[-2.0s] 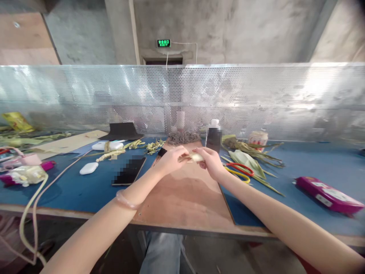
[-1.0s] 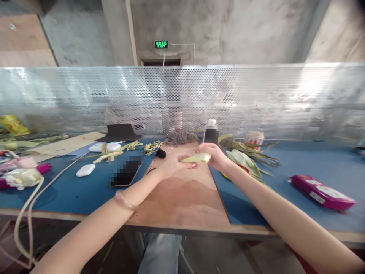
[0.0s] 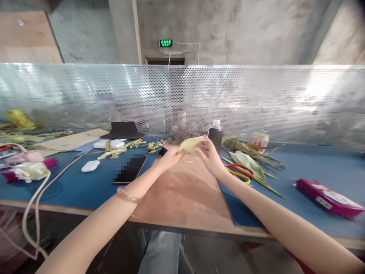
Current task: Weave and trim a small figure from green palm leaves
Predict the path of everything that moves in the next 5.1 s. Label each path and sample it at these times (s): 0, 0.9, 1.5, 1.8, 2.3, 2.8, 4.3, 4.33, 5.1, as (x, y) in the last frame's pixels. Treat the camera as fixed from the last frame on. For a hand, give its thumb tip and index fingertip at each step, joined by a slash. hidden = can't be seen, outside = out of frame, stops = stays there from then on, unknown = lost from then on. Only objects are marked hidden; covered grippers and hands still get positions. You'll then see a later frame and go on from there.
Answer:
pale green husk leaf: (190, 144) (185, 161) (187, 166) (187, 165) (186, 165) (186, 165) (193, 169) (193, 169) (189, 164)
left hand: (188, 150)/(190, 153) (189, 156)/(193, 154) stops
right hand: (196, 150)/(201, 137) (206, 152)/(194, 146) (194, 158)/(190, 153) (195, 157)/(192, 145) (196, 158)/(193, 150) (197, 156)/(193, 151) (196, 157)/(190, 150) (196, 157)/(190, 150) (199, 155)/(190, 150)

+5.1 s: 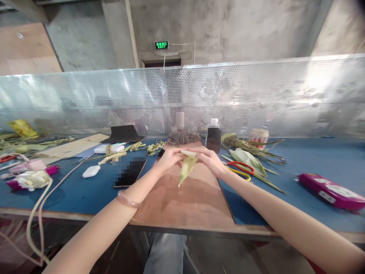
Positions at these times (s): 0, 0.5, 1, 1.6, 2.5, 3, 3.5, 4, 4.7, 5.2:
pale green husk leaf: (188, 164) (187, 165) (188, 164) (190, 168) (187, 174) (186, 169) (191, 170) (191, 169) (191, 168) (188, 169)
left hand: (187, 156)/(190, 151) (185, 157)/(190, 152) (185, 151)/(188, 150) (190, 161)/(187, 159) (192, 168)/(189, 165) (189, 162)/(190, 160) (188, 157)/(191, 160) (189, 160)/(189, 161) (190, 162)/(188, 159) (188, 159)/(187, 158)
right hand: (197, 155)/(189, 151) (191, 156)/(187, 153) (193, 157)/(190, 152) (192, 161)/(188, 154) (190, 161)/(192, 161) (188, 164)/(187, 155) (195, 150)/(191, 159) (200, 145)/(191, 159) (201, 146)/(190, 151) (196, 153)/(188, 151)

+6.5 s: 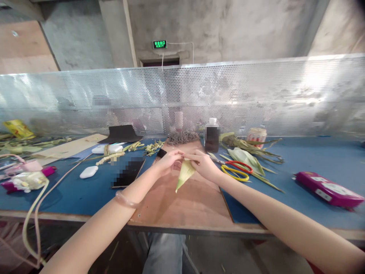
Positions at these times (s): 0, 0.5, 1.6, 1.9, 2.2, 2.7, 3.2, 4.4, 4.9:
pale green husk leaf: (186, 170) (188, 167) (188, 164) (189, 161) (189, 162) (190, 161) (190, 161) (191, 160) (191, 157)
right hand: (193, 161)/(182, 155) (190, 160)/(184, 153) (190, 159)/(186, 154) (190, 155)/(185, 155) (190, 157)/(187, 153) (191, 153)/(187, 155) (190, 159)/(187, 156) stops

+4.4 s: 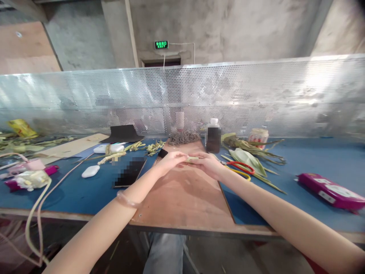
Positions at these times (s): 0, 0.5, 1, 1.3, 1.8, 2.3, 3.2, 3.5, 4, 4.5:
pale green husk leaf: (193, 160) (193, 158) (189, 158) (189, 159) (190, 157) (187, 154) stops
left hand: (189, 158)/(189, 158) (189, 157)/(188, 154) (189, 158)/(187, 153) (189, 158)/(187, 155) (188, 159)/(187, 155) (185, 156)/(185, 151) (186, 158)/(188, 151) (187, 158)/(188, 151) (188, 159)/(188, 152) (188, 160)/(188, 154)
right hand: (191, 160)/(191, 156) (191, 158)/(189, 154) (192, 155)/(189, 157) (191, 156)/(188, 156) (189, 159)/(186, 156) (188, 157)/(188, 153) (189, 159)/(188, 148) (192, 161)/(189, 148) (189, 158)/(187, 152) (187, 159)/(185, 154)

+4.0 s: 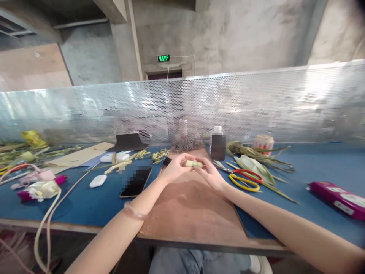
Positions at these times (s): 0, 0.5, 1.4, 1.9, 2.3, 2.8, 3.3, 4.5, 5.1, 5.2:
left hand: (195, 168)/(194, 160) (195, 168)/(195, 162) (196, 166)/(194, 160) (197, 167)/(195, 160) (197, 165)/(194, 160) (196, 167)/(188, 155) (194, 164)/(191, 152) (201, 167)/(200, 160) (193, 167)/(193, 168) (194, 170)/(194, 171)
right hand: (196, 166)/(194, 159) (194, 167)/(192, 162) (198, 163)/(196, 163) (201, 161)/(202, 155) (202, 163)/(198, 164) (198, 167)/(194, 162) (196, 166)/(194, 161) (197, 166)/(192, 158) (199, 171)/(192, 153) (200, 170)/(191, 154)

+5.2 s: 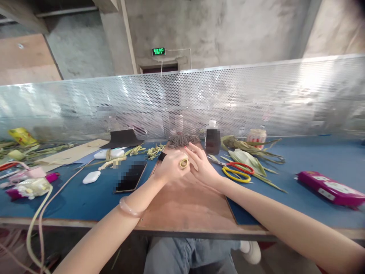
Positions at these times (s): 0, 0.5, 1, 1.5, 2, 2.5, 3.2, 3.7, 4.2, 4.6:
pale green husk leaf: (184, 163) (182, 164) (182, 164) (185, 164) (185, 165) (185, 167) (183, 164) (181, 160) (186, 170) hidden
left hand: (187, 164)/(188, 165) (189, 164)/(188, 162) (186, 163)/(181, 167) (186, 165)/(189, 164) (186, 166)/(186, 167) (187, 166)/(185, 169) (184, 162)/(182, 163) (190, 161)/(184, 164) (185, 170)/(185, 171) (187, 171)/(185, 172)
right hand: (193, 165)/(184, 148) (194, 169)/(182, 156) (193, 169)/(183, 166) (191, 168)/(186, 168) (191, 169)/(185, 169) (190, 170)/(185, 170) (189, 172)/(182, 167) (192, 165)/(190, 160) (190, 170)/(193, 169) (192, 170)/(193, 172)

